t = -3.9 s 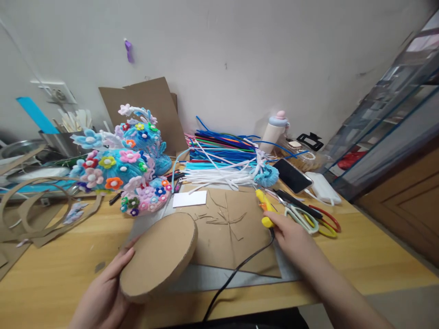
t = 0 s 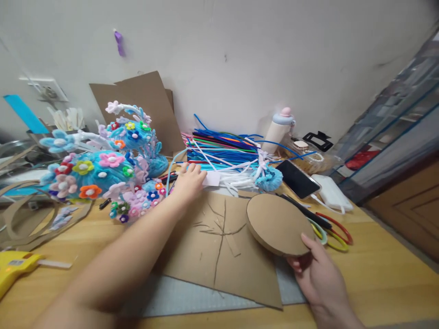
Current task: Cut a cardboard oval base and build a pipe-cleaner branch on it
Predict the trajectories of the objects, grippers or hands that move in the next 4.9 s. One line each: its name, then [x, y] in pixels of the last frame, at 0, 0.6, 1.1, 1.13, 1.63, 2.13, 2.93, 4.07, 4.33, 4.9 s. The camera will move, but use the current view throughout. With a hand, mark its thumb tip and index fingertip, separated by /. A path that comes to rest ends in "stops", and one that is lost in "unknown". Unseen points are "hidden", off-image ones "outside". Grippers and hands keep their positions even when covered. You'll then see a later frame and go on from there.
oval cardboard base: [279, 225] [279, 226] [283, 225] [283, 225] [280, 220] [272, 218] stops
small white rectangular card: [210, 179] [199, 175] [200, 182] stops
thin cardboard scraps: [221, 232] [221, 232] [224, 239] [223, 243] [207, 250] [207, 250] [170, 252] [195, 245] [194, 246] [99, 245]
rectangular cardboard sheet: [223, 241] [223, 241] [226, 242] [225, 242] [223, 239] [213, 247] stops
left hand: [200, 183]/[204, 178] [215, 188]/[215, 188] [230, 229]/[238, 219] [230, 236]/[238, 223] [176, 251]/[176, 225] [170, 292]/[171, 255] [161, 295]/[167, 268] [192, 246]/[190, 240] [188, 250]/[186, 253] [103, 249]/[100, 260]
right hand: [299, 232]/[297, 227] [299, 233]/[297, 225] [303, 231]/[300, 228] [303, 231]/[301, 228] [293, 230]/[294, 219] [276, 256]/[289, 231] [177, 276]/[172, 224] [211, 223]/[205, 215] [210, 226]/[205, 216] [209, 230]/[205, 219]

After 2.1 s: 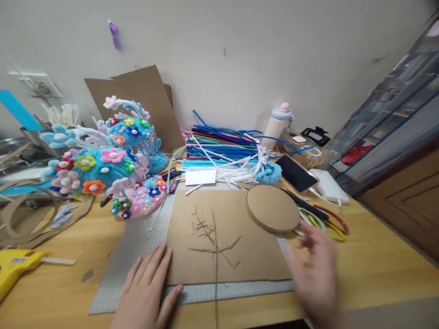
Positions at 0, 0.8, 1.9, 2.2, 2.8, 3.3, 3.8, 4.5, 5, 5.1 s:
thin cardboard scraps: [213, 245] [175, 245] [199, 238] [198, 239] [104, 240] [91, 240] stops
left hand: [175, 285]/[175, 249] [166, 287]/[172, 261] [196, 240]/[193, 234] [191, 244]/[189, 247] [107, 245]/[104, 257] [169, 230]/[158, 206] [216, 253]/[195, 220] [192, 249]/[174, 222] [137, 271]/[135, 243] [126, 264]/[125, 239]
right hand: [277, 246]/[289, 222] [182, 268]/[175, 219] [214, 217]/[207, 210] [213, 219]/[208, 211] [212, 223]/[207, 214] [218, 212]/[212, 209] unknown

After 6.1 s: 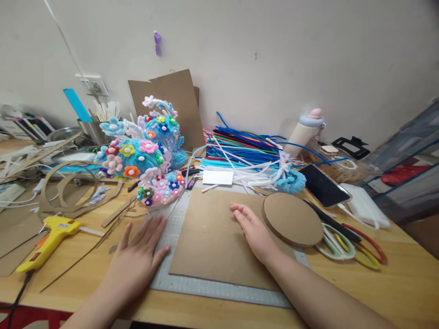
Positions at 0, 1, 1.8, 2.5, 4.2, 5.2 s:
oval cardboard base: [293, 219] [287, 218] [252, 251] [234, 235] stops
white pipe-cleaner branch with flowers: [284, 167] [284, 167] [284, 167] [284, 167] [318, 125] [259, 176]
left hand: [166, 246]/[166, 222] [215, 280]/[229, 259] [219, 270]/[228, 260] [222, 237]/[217, 207] [212, 225]/[211, 202] [220, 235]/[229, 234]
right hand: [236, 209]/[231, 209] [280, 215]/[292, 186] [257, 229]/[257, 205] [255, 200]/[253, 190] [383, 94]/[374, 89] [256, 208]/[256, 203]

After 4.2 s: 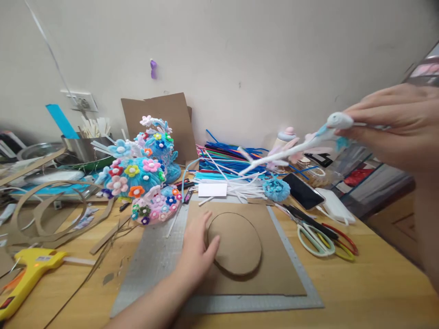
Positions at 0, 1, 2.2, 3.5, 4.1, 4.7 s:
oval cardboard base: [234, 244] [234, 244] [235, 243] [233, 235] [235, 247] [238, 246]
white pipe-cleaner branch with flowers: [298, 148] [254, 188] [293, 181] [297, 188] [283, 168] [244, 183]
left hand: [215, 238]/[212, 215] [223, 247]/[232, 246] [235, 283]/[227, 230] [213, 241]/[219, 228] [230, 281]/[216, 220] [234, 280]/[218, 221]
right hand: [336, 130]/[330, 124] [255, 217]/[253, 212] [252, 207]/[248, 209] [261, 203]/[258, 202] [250, 209]/[248, 214] [234, 221]/[232, 221]

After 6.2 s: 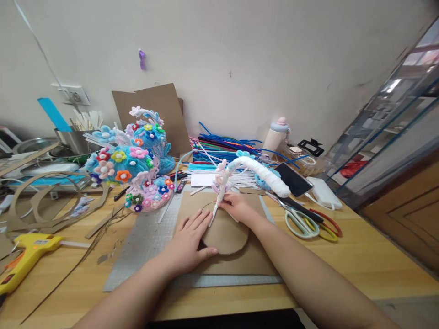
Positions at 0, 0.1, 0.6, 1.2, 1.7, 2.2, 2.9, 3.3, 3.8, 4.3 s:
right hand: [219, 204]/[216, 205] [219, 204]/[216, 205] [218, 202]/[214, 203] [218, 202]/[214, 203] [220, 201]/[216, 204] [232, 213]/[237, 216] [233, 214]/[237, 218] [239, 198]/[241, 206] [233, 213]/[224, 207] [232, 213]/[223, 209]

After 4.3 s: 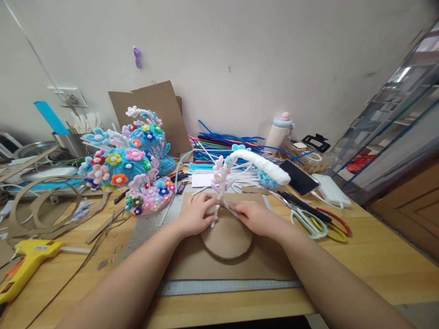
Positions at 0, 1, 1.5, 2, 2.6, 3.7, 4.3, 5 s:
light blue pipe-cleaner dome: [270, 180] [270, 180] [269, 177] [270, 174] [284, 202] [249, 225] [229, 219] [243, 227]
left hand: [217, 218]/[224, 206] [216, 216]/[230, 205] [216, 217]/[230, 205] [216, 217]/[230, 204] [216, 217]/[230, 205] [216, 218]/[230, 204] [219, 217]/[224, 216] [218, 217]/[229, 208]
right hand: [234, 215]/[225, 211] [331, 163]/[359, 144] [279, 188]/[278, 178] [277, 183]/[280, 174] [296, 215]/[283, 216] [270, 220]/[274, 227] [228, 245]/[216, 198] [241, 248]/[251, 207]

